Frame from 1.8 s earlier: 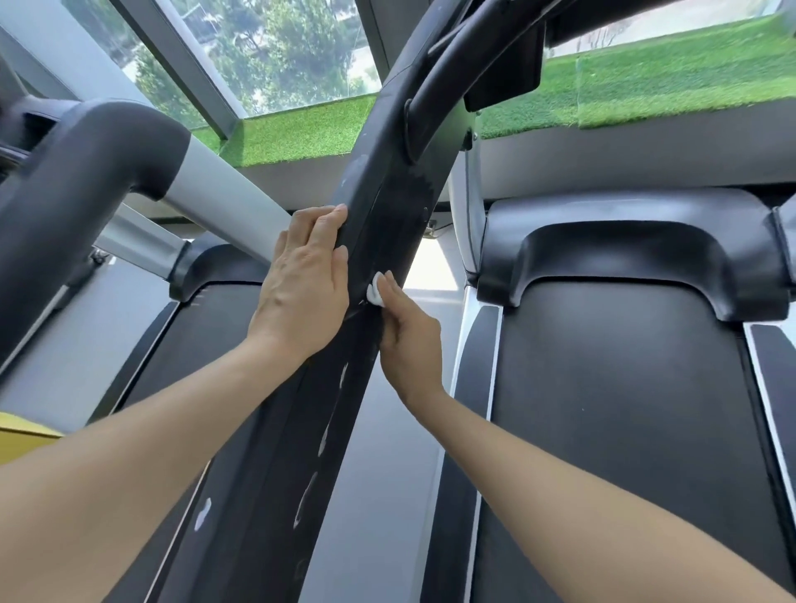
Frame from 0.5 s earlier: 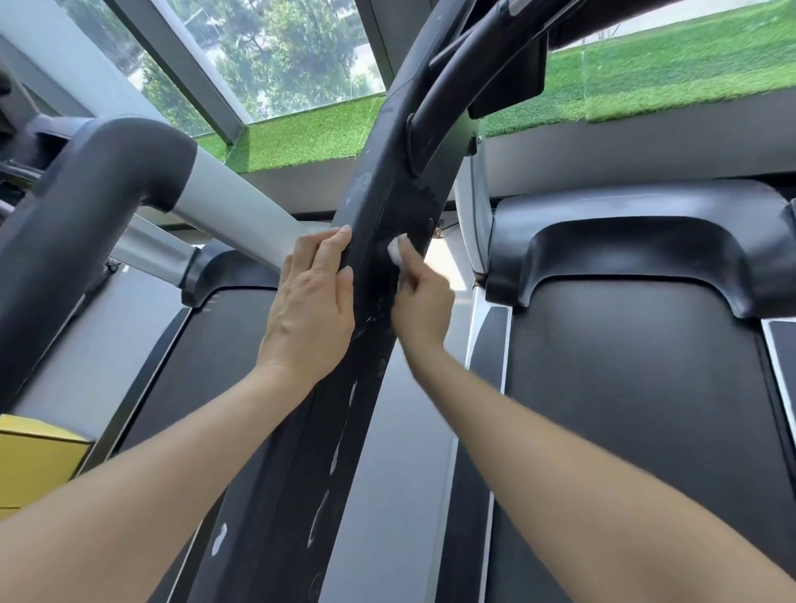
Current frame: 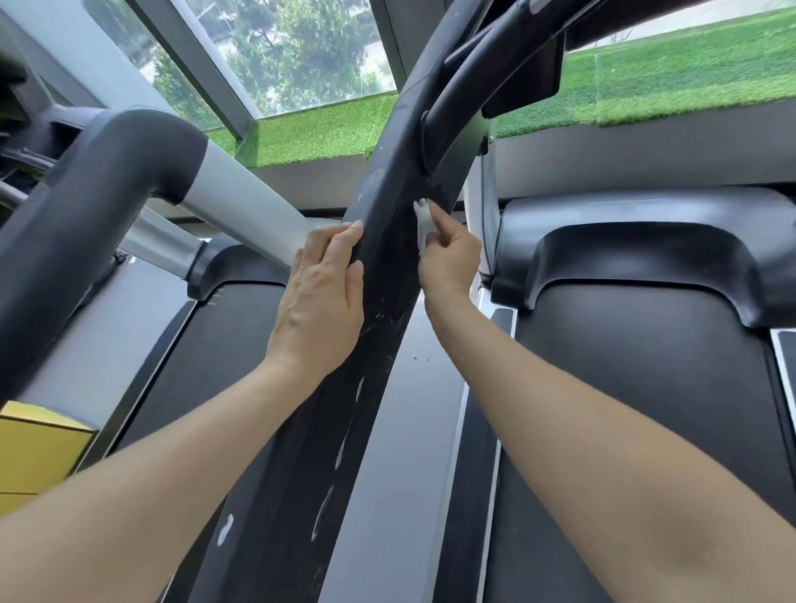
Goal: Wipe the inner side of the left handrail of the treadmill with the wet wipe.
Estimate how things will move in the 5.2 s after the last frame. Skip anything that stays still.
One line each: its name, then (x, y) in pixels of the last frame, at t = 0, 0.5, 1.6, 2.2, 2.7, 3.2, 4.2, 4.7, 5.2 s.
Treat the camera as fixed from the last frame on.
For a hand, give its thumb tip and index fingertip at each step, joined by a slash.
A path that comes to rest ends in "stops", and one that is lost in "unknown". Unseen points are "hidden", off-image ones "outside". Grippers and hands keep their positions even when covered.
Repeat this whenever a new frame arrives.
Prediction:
white wet wipe: (424, 224) (357, 324) (394, 294) (399, 315) (390, 318) (361, 308) (355, 334) (365, 347) (365, 379)
left hand: (354, 260)/(358, 221) (331, 315)/(335, 269) (316, 348)/(321, 301) stops
right hand: (427, 231)/(419, 202) (367, 345)/(363, 309) (407, 311)/(387, 298) (416, 339)/(391, 324) (400, 333)/(383, 317) (375, 321)/(363, 293) (365, 354)/(366, 311) (378, 357)/(361, 334) (372, 395)/(361, 370)

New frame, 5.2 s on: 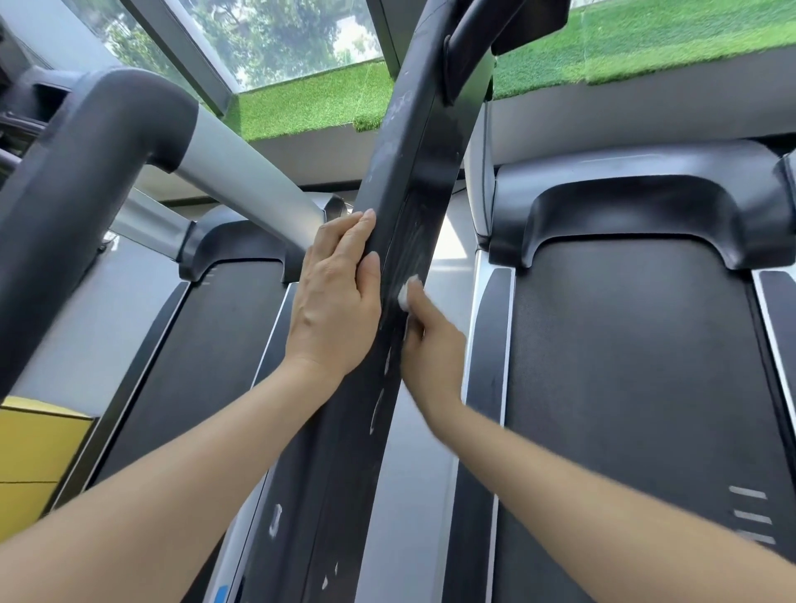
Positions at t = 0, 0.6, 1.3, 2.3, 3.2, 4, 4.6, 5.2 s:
white wet wipe: (404, 296) (424, 246) (393, 293) (433, 231) (421, 336) (423, 272) (420, 234) (418, 322)
left hand: (368, 251)/(368, 209) (368, 251)/(368, 209) (367, 251)/(365, 211) (356, 325)/(345, 273) stops
right hand: (412, 308)/(398, 289) (433, 256)/(414, 235) (399, 297)/(399, 256) (435, 233)/(431, 219) (424, 342)/(424, 321) (428, 271)/(425, 266) (428, 252)/(421, 238) (426, 326)/(418, 317)

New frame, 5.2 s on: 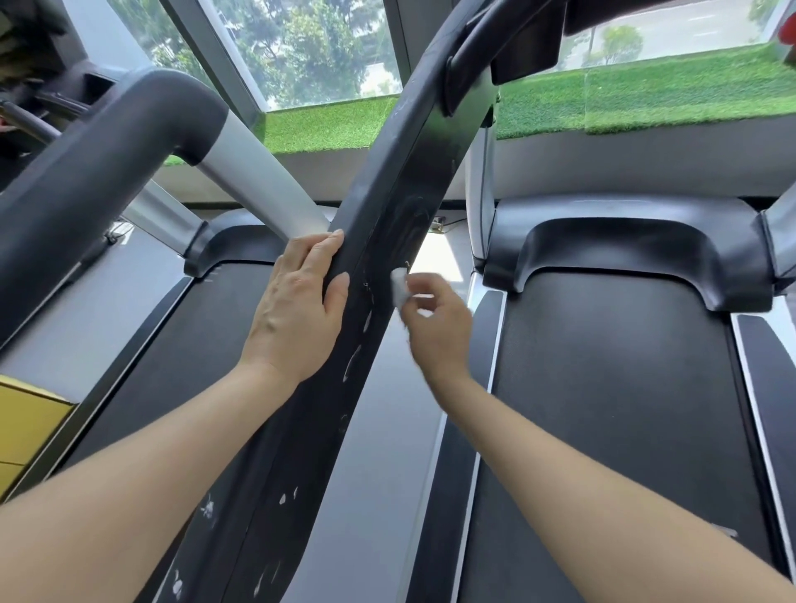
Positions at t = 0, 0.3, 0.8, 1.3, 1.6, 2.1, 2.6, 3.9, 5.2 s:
white wet wipe: (399, 287) (444, 229) (423, 205) (380, 271) (410, 285) (409, 253) (419, 285) (374, 263) (376, 331)
left hand: (342, 270)/(337, 227) (341, 270)/(339, 228) (344, 270)/(342, 228) (342, 270)/(339, 230) (340, 269)/(339, 228) (342, 269)/(340, 228) (342, 270)/(338, 229) (330, 280)/(332, 241) (294, 361)/(296, 312)
right hand: (406, 292)/(400, 282) (449, 218)/(448, 216) (418, 189)/(417, 187) (384, 262)/(376, 251) (412, 294)/(405, 269) (410, 254)/(404, 237) (419, 308)/(417, 273) (372, 261)/(366, 247) (390, 312)/(384, 327)

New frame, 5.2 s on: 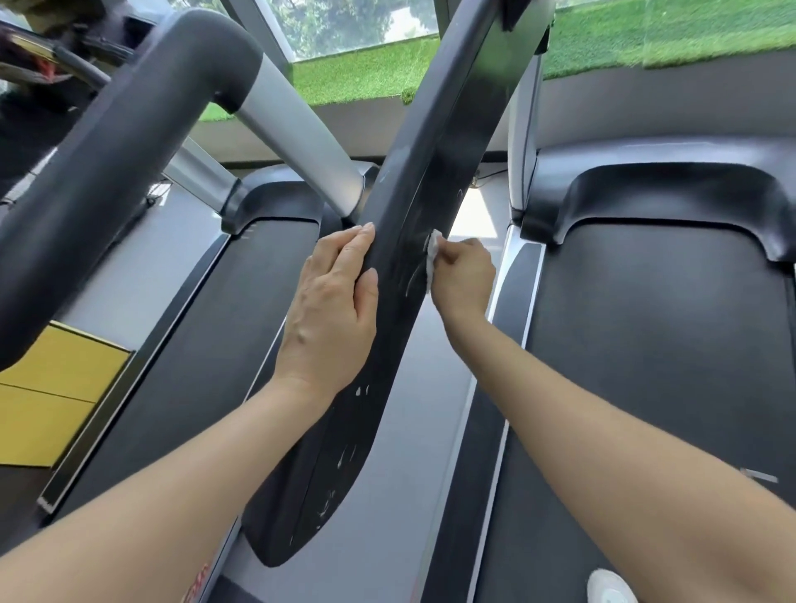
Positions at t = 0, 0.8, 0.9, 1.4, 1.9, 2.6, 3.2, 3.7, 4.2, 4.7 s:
white wet wipe: (432, 257) (436, 255) (422, 269) (410, 271) (415, 234) (440, 238) (411, 280) (393, 331) (393, 344) (381, 329)
left hand: (368, 266)/(367, 222) (367, 268)/(366, 224) (367, 268)/(366, 224) (366, 269)/(366, 226) (366, 268)/(366, 224) (367, 269)/(369, 224) (368, 268)/(368, 224) (367, 271)/(364, 223) (343, 331)/(344, 279) (345, 332)/(344, 280)
right hand: (447, 236)/(439, 255) (444, 228)/(429, 247) (433, 244)/(420, 262) (423, 243)/(412, 247) (422, 224)/(413, 214) (450, 223)/(441, 225) (424, 266)/(418, 254) (398, 320)/(388, 318) (398, 334)/(389, 319) (390, 330)/(383, 294)

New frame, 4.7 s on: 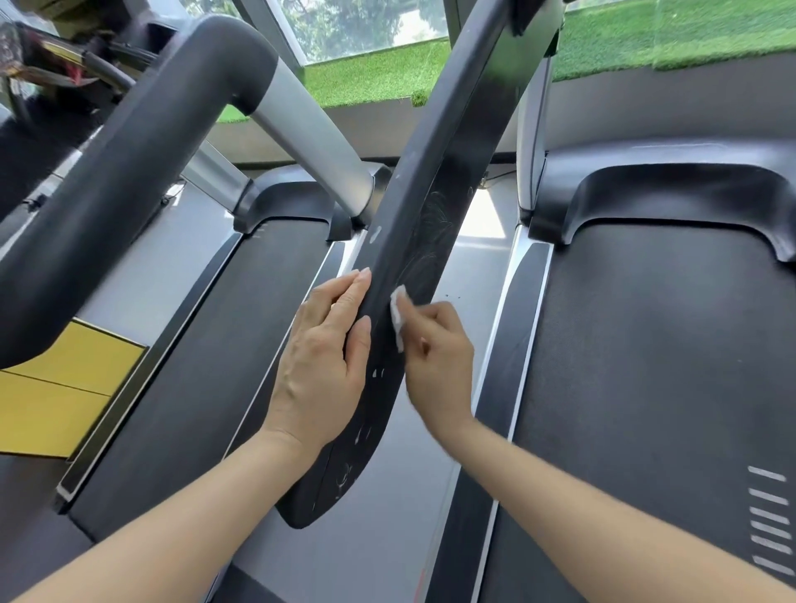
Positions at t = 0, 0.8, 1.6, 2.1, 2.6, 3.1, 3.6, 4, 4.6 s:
white wet wipe: (397, 316) (381, 340) (457, 241) (446, 210) (407, 279) (466, 271) (476, 196) (462, 187) (418, 281)
right hand: (405, 317)/(399, 283) (389, 346)/(382, 308) (457, 235)/(455, 225) (450, 214)/(444, 188) (406, 287)/(402, 270) (466, 278)/(465, 252) (477, 200)/(478, 182) (465, 182)/(458, 168) (419, 272)/(404, 270)

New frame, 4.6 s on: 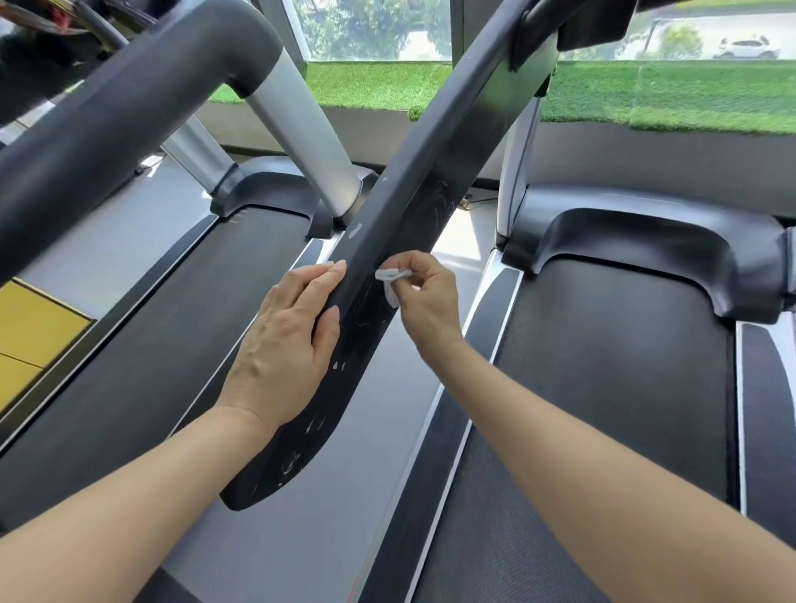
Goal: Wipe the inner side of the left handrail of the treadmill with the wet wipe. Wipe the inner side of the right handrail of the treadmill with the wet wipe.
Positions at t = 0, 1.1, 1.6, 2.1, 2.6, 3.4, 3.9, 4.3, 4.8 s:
white wet wipe: (391, 282) (416, 273) (364, 370) (422, 403) (434, 429) (533, 413) (754, 321) outside hidden
left hand: (333, 305)/(339, 262) (335, 304)/(341, 263) (331, 302)/(338, 260) (351, 333)/(365, 311) (432, 411)/(425, 416) (475, 369)/(477, 375) (673, 306)/(670, 309) (740, 260)/(787, 245) unknown
right hand: (392, 274)/(378, 270) (412, 268)/(410, 267) (365, 360)/(355, 362) (421, 389)/(430, 396) (419, 423)/(439, 425) (526, 439)/(539, 416) outside outside unknown

